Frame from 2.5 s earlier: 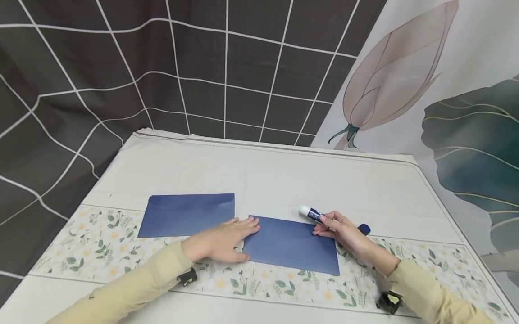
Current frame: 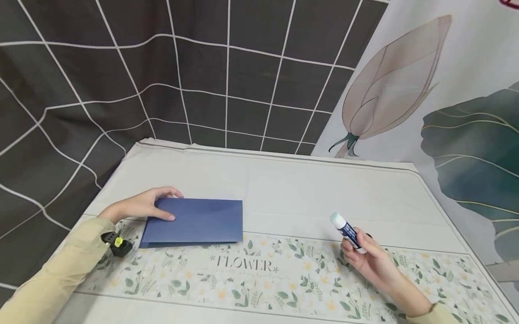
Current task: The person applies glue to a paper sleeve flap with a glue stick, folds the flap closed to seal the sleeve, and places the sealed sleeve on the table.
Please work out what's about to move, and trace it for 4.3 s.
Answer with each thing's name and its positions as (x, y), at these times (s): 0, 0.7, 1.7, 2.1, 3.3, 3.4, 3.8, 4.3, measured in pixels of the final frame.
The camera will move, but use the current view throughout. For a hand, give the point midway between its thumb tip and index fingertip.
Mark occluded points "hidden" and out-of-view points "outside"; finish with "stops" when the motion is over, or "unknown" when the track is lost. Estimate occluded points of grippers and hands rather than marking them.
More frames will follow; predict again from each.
blue and white glue stick: (348, 232) (343, 233) (307, 209) (304, 211) (303, 214) (301, 213) (301, 212) (291, 216)
left hand: (181, 208) (193, 208) (311, 205) (306, 209) (303, 214) (303, 212) stops
right hand: (356, 236) (354, 237) (320, 214) (320, 221) (321, 223) (319, 225) (318, 223) (321, 229)

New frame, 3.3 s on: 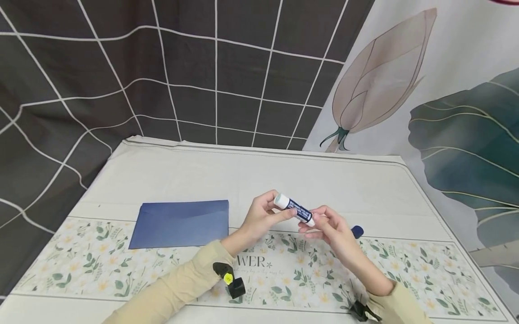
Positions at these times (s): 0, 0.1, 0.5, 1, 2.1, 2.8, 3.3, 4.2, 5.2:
blue and white glue stick: (295, 210) (294, 208) (293, 208) (283, 211) (267, 221) (277, 228) (278, 229) (283, 230) (285, 230)
dark blue glue stick cap: (357, 231) (357, 231) (357, 231) (357, 231) (332, 216) (303, 224) (303, 226) stops
left hand: (295, 209) (295, 207) (295, 206) (291, 207) (278, 221) (288, 229) (290, 230) (296, 232) (300, 231)
right hand: (313, 218) (311, 220) (310, 218) (313, 224) (335, 220) (306, 226) (307, 227) stops

